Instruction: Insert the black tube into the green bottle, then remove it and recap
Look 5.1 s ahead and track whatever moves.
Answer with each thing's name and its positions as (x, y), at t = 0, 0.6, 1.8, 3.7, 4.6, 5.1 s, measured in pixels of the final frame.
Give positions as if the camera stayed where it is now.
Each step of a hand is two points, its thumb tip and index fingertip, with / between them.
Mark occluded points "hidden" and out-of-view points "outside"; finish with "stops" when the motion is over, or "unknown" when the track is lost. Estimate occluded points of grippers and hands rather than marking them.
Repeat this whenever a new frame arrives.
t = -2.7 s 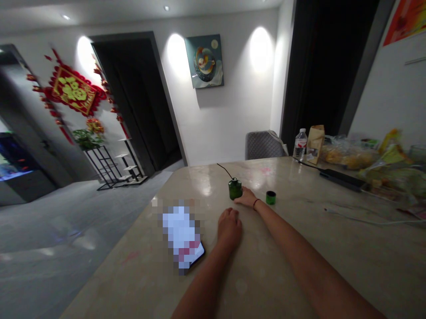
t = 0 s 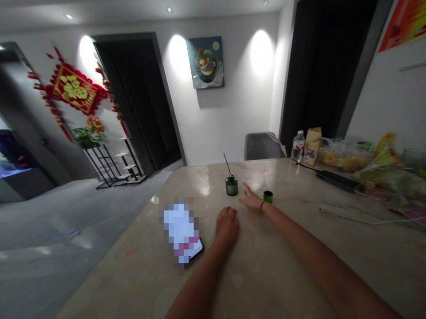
green glass bottle: (232, 186) (232, 186) (232, 186) (232, 186) (233, 192) (240, 204)
thin black tube: (228, 166) (228, 166) (228, 166) (250, 184) (255, 190) (261, 197)
left hand: (234, 217)/(237, 212) (234, 215)/(229, 204) (235, 215)/(235, 215) (234, 216)/(236, 214) (235, 216)/(236, 214) (237, 217)/(230, 206)
right hand: (238, 200)/(244, 183) (252, 204)/(255, 184) (232, 180)/(234, 176) (251, 189)/(251, 189) (231, 196)/(234, 182) (247, 210)/(240, 194)

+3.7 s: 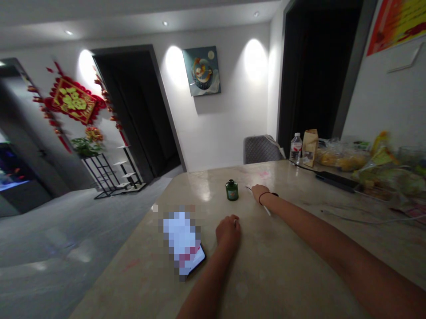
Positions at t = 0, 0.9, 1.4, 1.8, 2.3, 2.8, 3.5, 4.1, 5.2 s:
green glass bottle: (232, 191) (234, 197) (242, 209) (242, 209) (242, 209) (242, 211) (242, 210) (244, 210) (249, 214)
thin black tube: (250, 189) (256, 195) (262, 203) stops
green bottle cap: (275, 195) (275, 195) (273, 197) (272, 198) (245, 187) (241, 194) (241, 195) (243, 196) (247, 200)
left hand: (236, 222)/(238, 219) (237, 222)/(238, 219) (239, 222)/(231, 211) stops
right hand: (252, 193)/(252, 193) (232, 201)/(234, 187) (249, 215)/(241, 198) (271, 201)/(266, 192) (247, 185)/(244, 176) (242, 200)/(242, 190) (244, 185)/(242, 183) (243, 187)/(242, 187) (254, 225)/(244, 207)

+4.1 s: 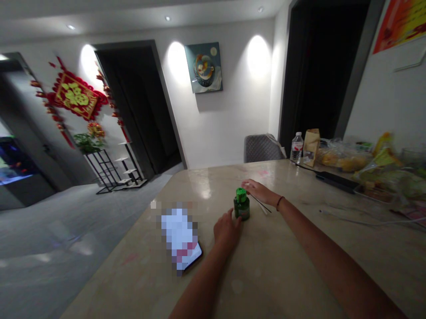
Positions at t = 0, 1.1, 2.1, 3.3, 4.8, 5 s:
green glass bottle: (242, 208) (246, 212) (237, 206) (237, 198) (237, 206) (236, 210)
green bottle cap: (241, 194) (246, 198) (236, 192) (235, 185) (234, 190) (234, 193)
left hand: (239, 217)/(233, 209) (237, 220)/(232, 210) (239, 218)/(235, 224) (229, 202)/(232, 224) (233, 209)/(222, 202) (241, 214)/(224, 200)
right hand: (242, 185)/(240, 186) (251, 223)/(242, 205) (244, 210)/(239, 205) (255, 198)/(262, 217) (230, 190)/(231, 187) (226, 193)/(233, 194)

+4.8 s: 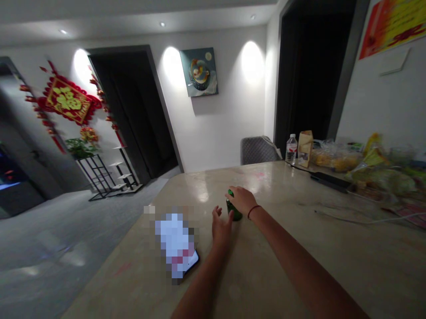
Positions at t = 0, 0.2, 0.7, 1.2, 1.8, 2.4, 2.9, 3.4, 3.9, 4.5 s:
green glass bottle: (234, 210) (233, 214) (228, 216) (229, 215) (233, 217) stops
green bottle cap: (231, 193) (231, 197) (226, 202) (229, 203) (236, 209) (233, 204) (237, 204) stops
left hand: (230, 212)/(219, 206) (238, 217)/(221, 204) (241, 219)/(226, 207) (240, 216)/(228, 209) (243, 219)/(230, 208) (240, 218)/(226, 211) (241, 219)/(229, 209) stops
right hand: (226, 194)/(228, 191) (223, 197)/(230, 198) (217, 203)/(228, 201) (223, 207)/(225, 205) (232, 206)/(236, 204) (232, 209)/(229, 198) (235, 211)/(235, 202) (233, 210)/(234, 202) (236, 213)/(231, 198) (235, 210)/(232, 197)

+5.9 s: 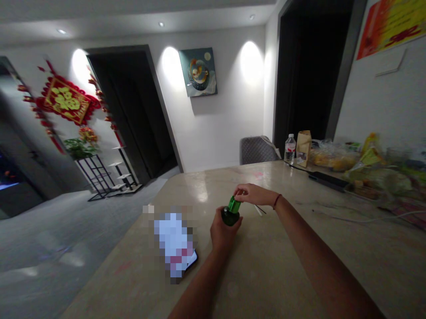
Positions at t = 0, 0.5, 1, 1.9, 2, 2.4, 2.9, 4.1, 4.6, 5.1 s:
right hand: (235, 198)/(235, 198) (233, 208)/(234, 193) (232, 202)/(234, 198) stops

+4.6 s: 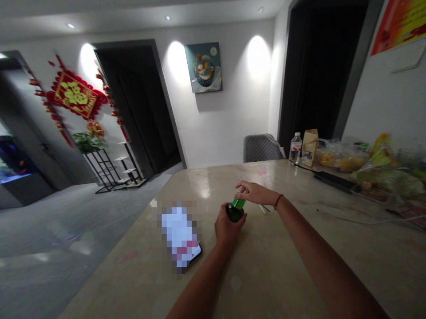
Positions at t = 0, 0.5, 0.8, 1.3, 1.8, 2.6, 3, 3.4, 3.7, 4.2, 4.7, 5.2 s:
right hand: (236, 197)/(235, 190) (237, 198)/(235, 193) (237, 199)/(235, 194) (240, 205)/(233, 193) (240, 207)/(236, 198) (238, 207)/(239, 199) (241, 212)/(236, 193) (240, 212)/(236, 192) (238, 210)/(236, 197) (238, 209)/(239, 200) (238, 207)/(241, 203) (236, 204)/(239, 198)

